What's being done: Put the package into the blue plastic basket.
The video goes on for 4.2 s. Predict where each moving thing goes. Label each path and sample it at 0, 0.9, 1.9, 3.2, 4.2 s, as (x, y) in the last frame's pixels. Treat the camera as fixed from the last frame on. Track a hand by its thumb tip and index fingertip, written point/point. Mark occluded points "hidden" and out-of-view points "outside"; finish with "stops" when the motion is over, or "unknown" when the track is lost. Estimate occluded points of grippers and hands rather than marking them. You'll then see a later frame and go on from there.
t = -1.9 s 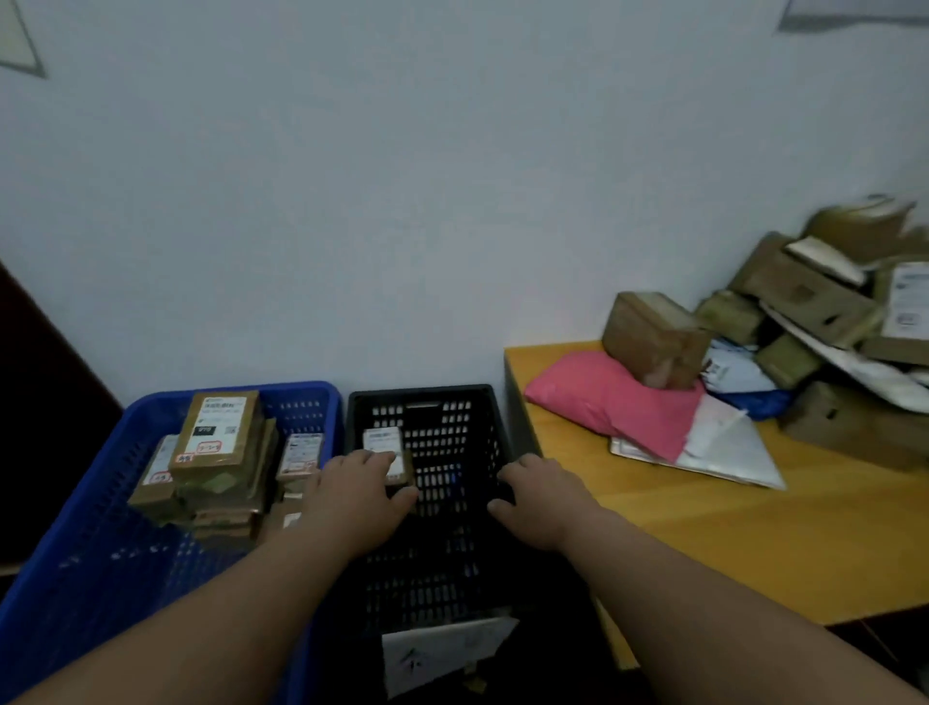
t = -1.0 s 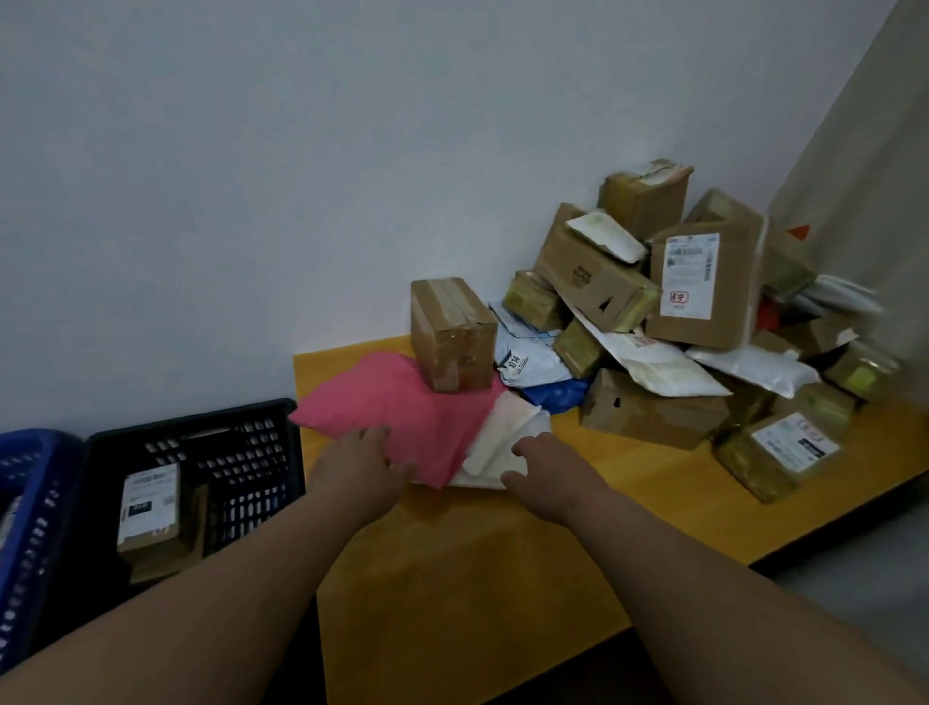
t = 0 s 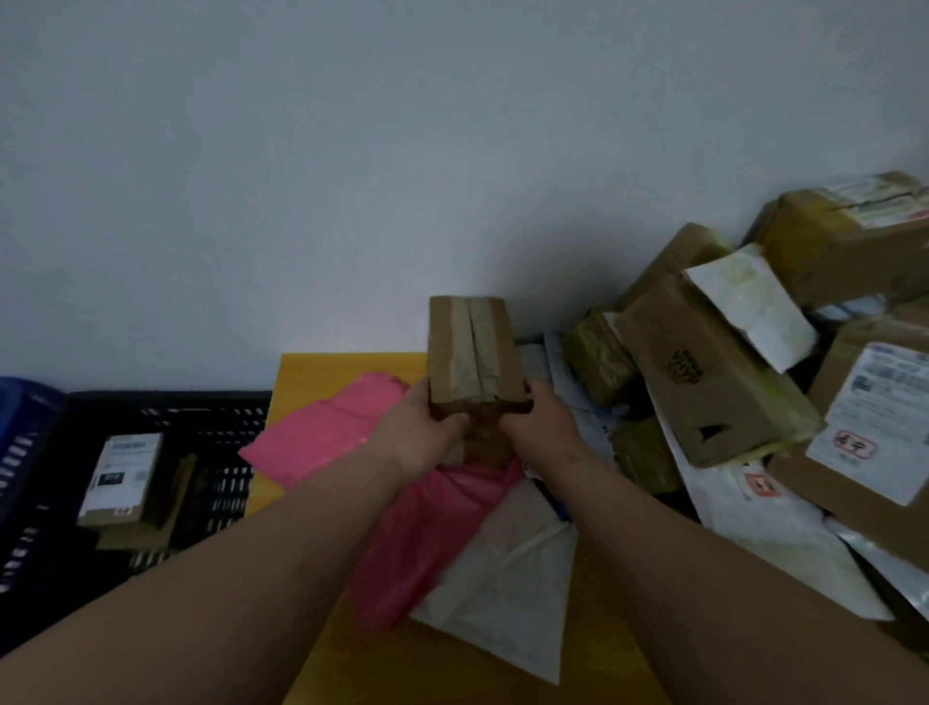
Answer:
taped cardboard box with yellowish label: (475, 371) (427, 390) (197, 541) outside outside
left hand: (465, 415)/(451, 386) (378, 455)/(359, 419) (29, 675)/(105, 638) outside outside
right hand: (500, 419)/(506, 391) (490, 442)/(499, 422) (242, 588)/(243, 542) outside outside

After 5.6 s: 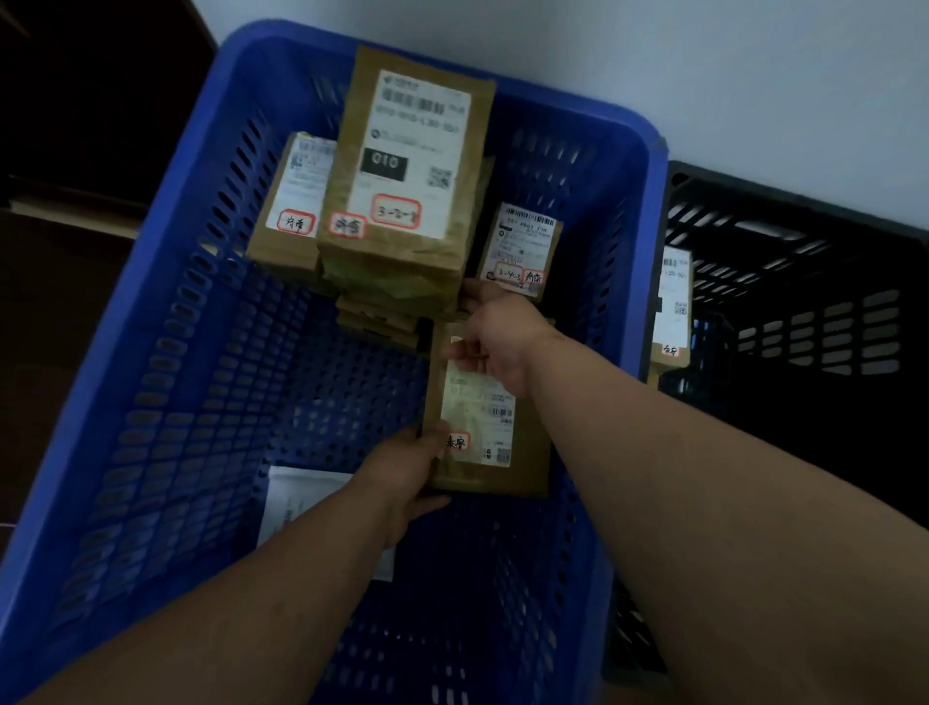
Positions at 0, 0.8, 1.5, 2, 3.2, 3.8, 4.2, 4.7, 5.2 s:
taped cardboard box with yellowish label: (489, 414) (499, 367) (501, 376) (506, 364) stops
left hand: (448, 421)/(448, 428) (448, 390)/(450, 397) (451, 397)/(406, 358) (668, 591)/(590, 458) outside outside unknown
right hand: (475, 342)/(457, 288) (485, 353)/(493, 321) (510, 393)/(510, 336) (841, 659)/(803, 531) outside unknown

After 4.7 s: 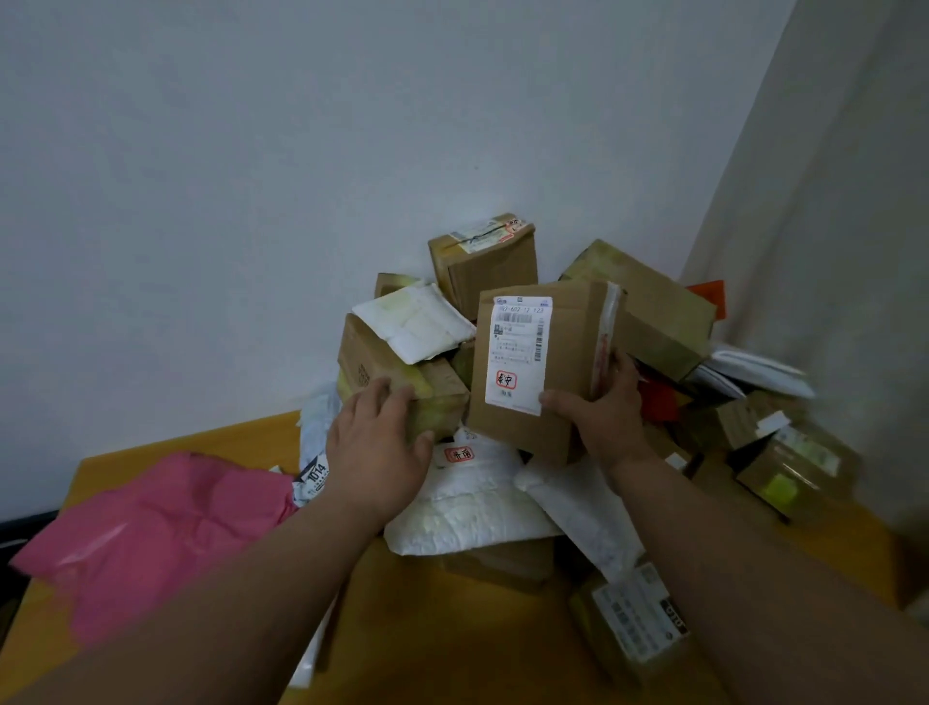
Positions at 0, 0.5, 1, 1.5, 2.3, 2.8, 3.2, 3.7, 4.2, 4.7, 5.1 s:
flat cardboard box with white label and red-printed tape: (540, 366) (571, 354) (221, 566) outside outside outside outside outside outside outside outside
left hand: (429, 430)/(409, 388) (380, 425)/(369, 387) (93, 635)/(138, 572) outside outside outside outside outside outside outside outside
right hand: (535, 396)/(603, 344) (589, 387)/(580, 363) (234, 659)/(295, 537) outside/(152, 651) outside outside outside outside outside outside outside

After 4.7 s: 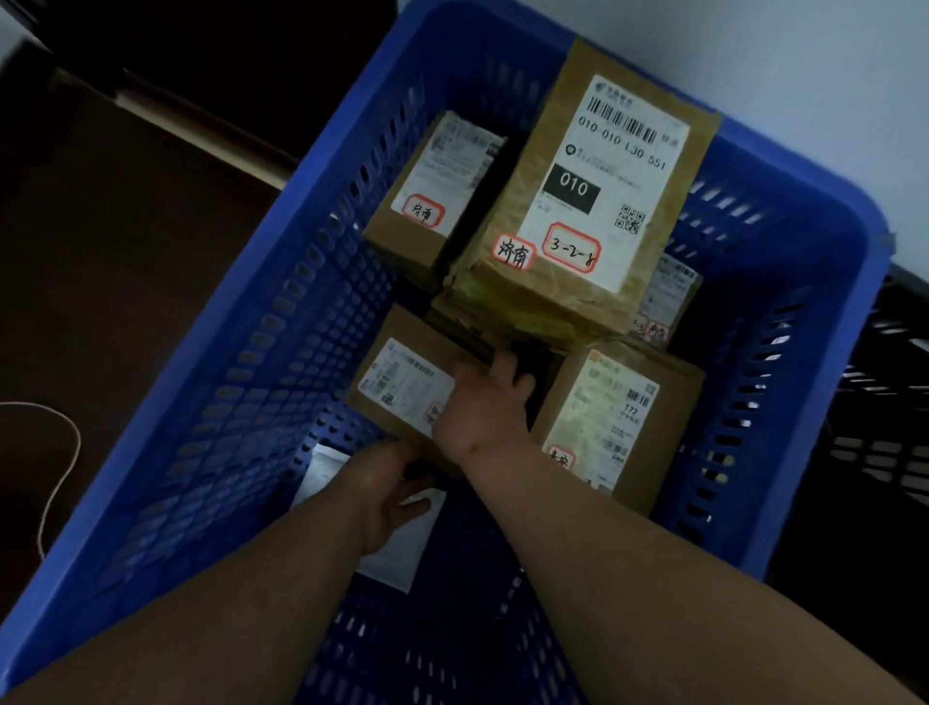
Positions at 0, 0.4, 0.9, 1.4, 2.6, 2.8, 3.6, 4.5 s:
left hand: (430, 454)/(434, 451) (412, 442)/(417, 443) (396, 456)/(375, 428) (463, 544)/(447, 473) unknown
right hand: (439, 414)/(455, 366) (414, 428)/(436, 379) (425, 446)/(430, 408) (614, 525)/(592, 471) unknown

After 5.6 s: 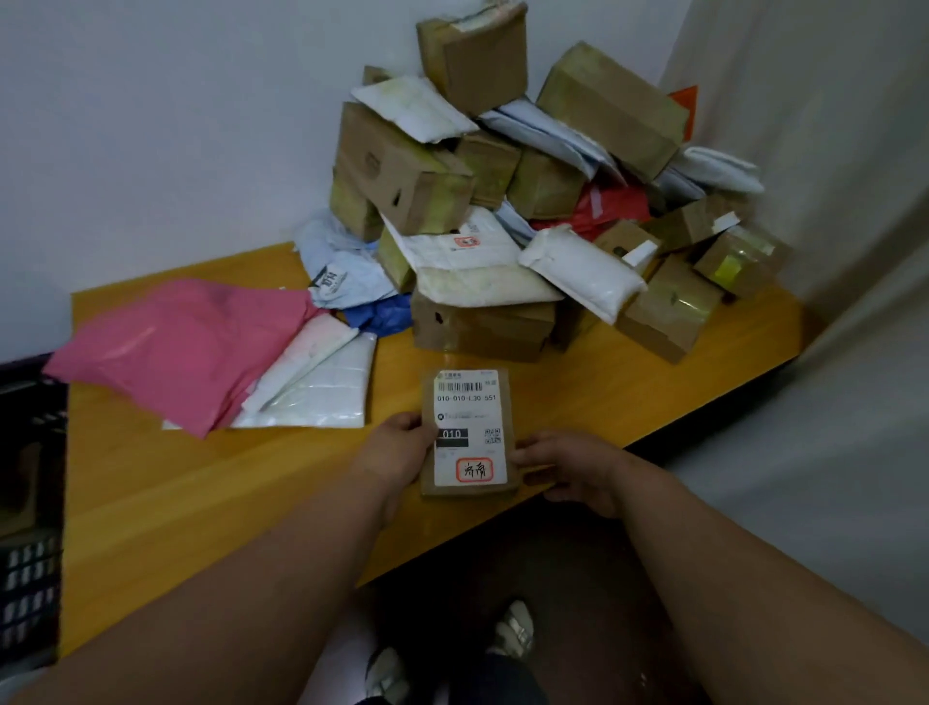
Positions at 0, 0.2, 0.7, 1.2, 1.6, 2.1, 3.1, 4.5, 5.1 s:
small taped cardboard box with 010 label: (467, 430) (432, 432) (399, 448) (234, 512) outside outside outside outside outside
left hand: (438, 421)/(437, 420) (395, 427)/(403, 420) (351, 455)/(366, 446) (158, 545)/(176, 536) outside outside outside outside outside
right hand: (508, 458)/(505, 451) (473, 466)/(474, 453) (449, 474)/(458, 455) (285, 525)/(296, 503) outside outside outside outside outside

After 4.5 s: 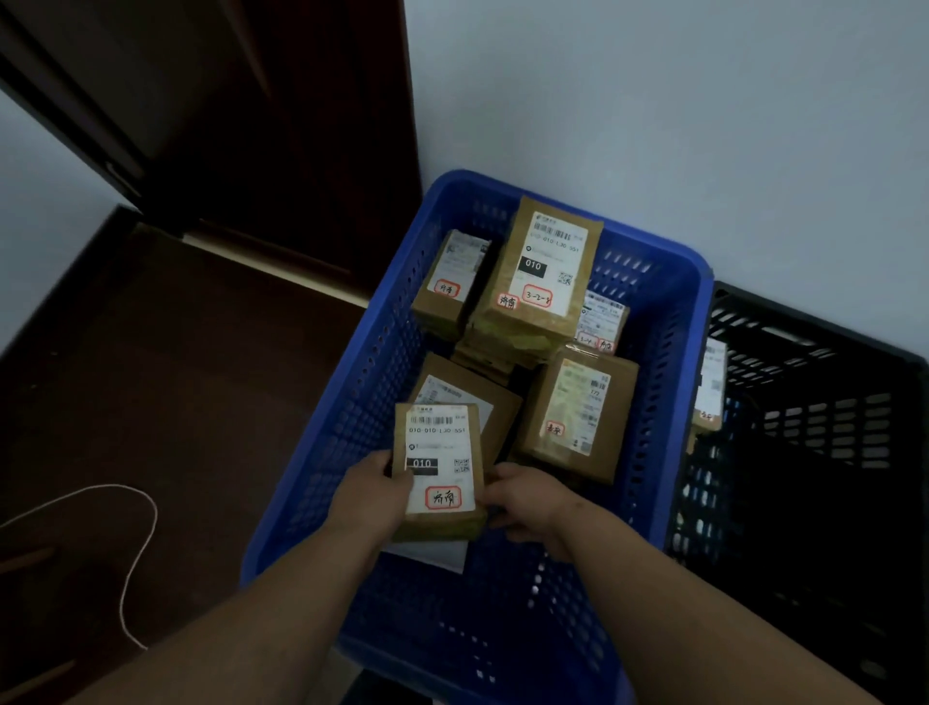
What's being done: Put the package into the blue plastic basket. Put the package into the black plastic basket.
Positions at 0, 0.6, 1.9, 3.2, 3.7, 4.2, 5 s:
taped cardboard box with yellowish label: (578, 411) (578, 411) (578, 411) (579, 408) (567, 422) (546, 471) (536, 554)
small taped cardboard box with 010 label: (438, 468) (436, 334) (444, 276) (462, 249) stops
left hand: (407, 466)/(410, 450) (395, 349)/(392, 304) (410, 328)/(412, 320) (520, 448)/(515, 417) (523, 446)/(519, 430) (505, 453)/(493, 468) (505, 518)/(485, 539)
right hand: (472, 494)/(469, 484) (442, 387)/(448, 354) (433, 352)/(456, 328) (570, 444)/(597, 422) (572, 433)/(609, 429) (569, 451)/(590, 448) (556, 535)/(572, 514)

